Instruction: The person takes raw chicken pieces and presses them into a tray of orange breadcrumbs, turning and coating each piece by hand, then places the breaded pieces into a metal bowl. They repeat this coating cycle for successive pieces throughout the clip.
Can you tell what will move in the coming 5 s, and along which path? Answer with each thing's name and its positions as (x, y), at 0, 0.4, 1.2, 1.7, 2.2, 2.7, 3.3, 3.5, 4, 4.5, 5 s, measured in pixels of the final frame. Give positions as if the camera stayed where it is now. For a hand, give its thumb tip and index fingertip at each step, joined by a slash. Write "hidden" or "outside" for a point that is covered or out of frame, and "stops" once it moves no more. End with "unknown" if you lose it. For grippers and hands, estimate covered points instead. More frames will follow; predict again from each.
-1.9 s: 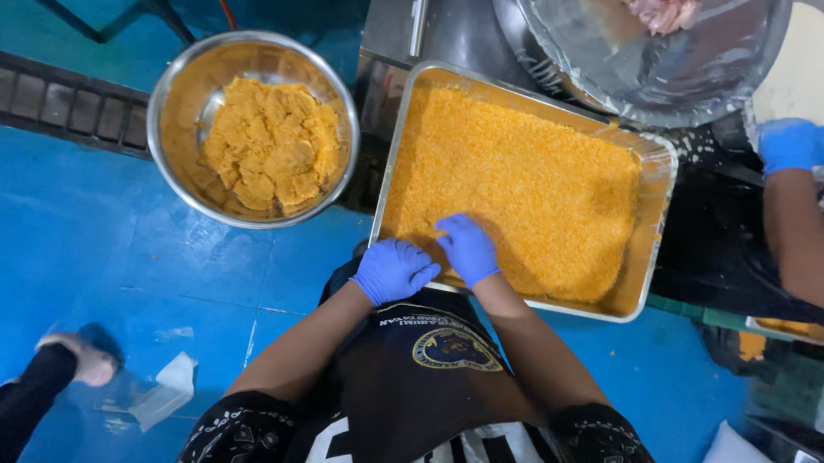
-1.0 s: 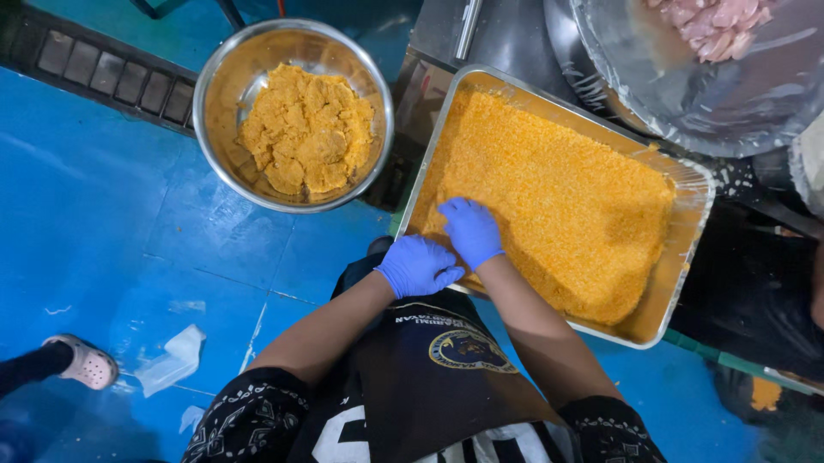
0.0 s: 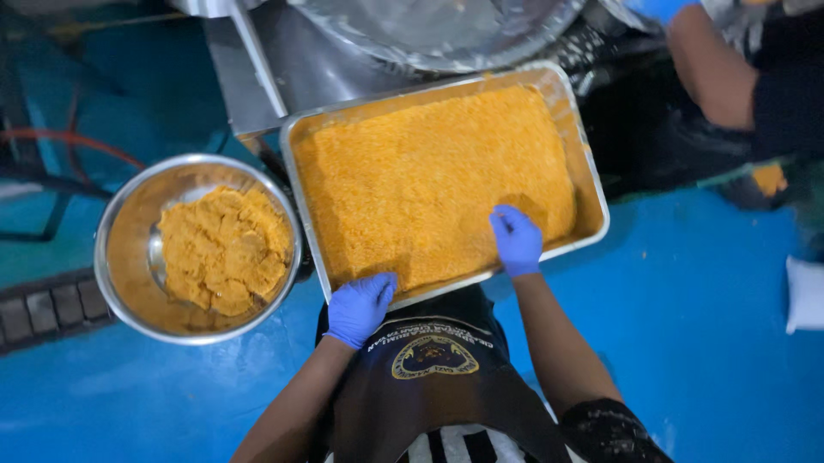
left hand: (393, 287)/(392, 279) (373, 284)/(367, 282) (360, 250)/(356, 246) (362, 246)/(356, 245) (360, 258)/(350, 266) (365, 257)/(356, 262) (372, 249)/(361, 255) (369, 249)/(360, 254) (365, 252)/(358, 255) (369, 253)/(360, 260) (367, 258)/(364, 253)
right hand: (493, 217)/(498, 211) (499, 213)/(502, 213) (488, 206)/(491, 217) (459, 220)/(461, 222) (402, 257)/(415, 259) (405, 257)/(416, 256) (472, 219)/(478, 222) (470, 219)/(477, 224) (466, 226)/(474, 230) (477, 222)/(483, 230) (477, 221)/(480, 216)

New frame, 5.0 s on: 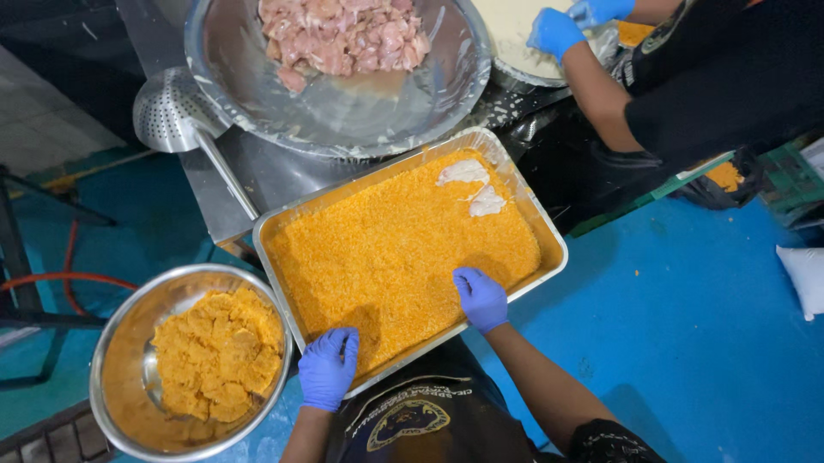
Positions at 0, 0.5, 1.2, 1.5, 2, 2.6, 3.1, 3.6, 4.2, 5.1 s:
right hand: (455, 279)/(457, 274) (458, 277)/(461, 278) (574, 231)/(573, 234) (576, 227)/(582, 224) (580, 229)/(582, 223) (580, 235)/(578, 231) stops

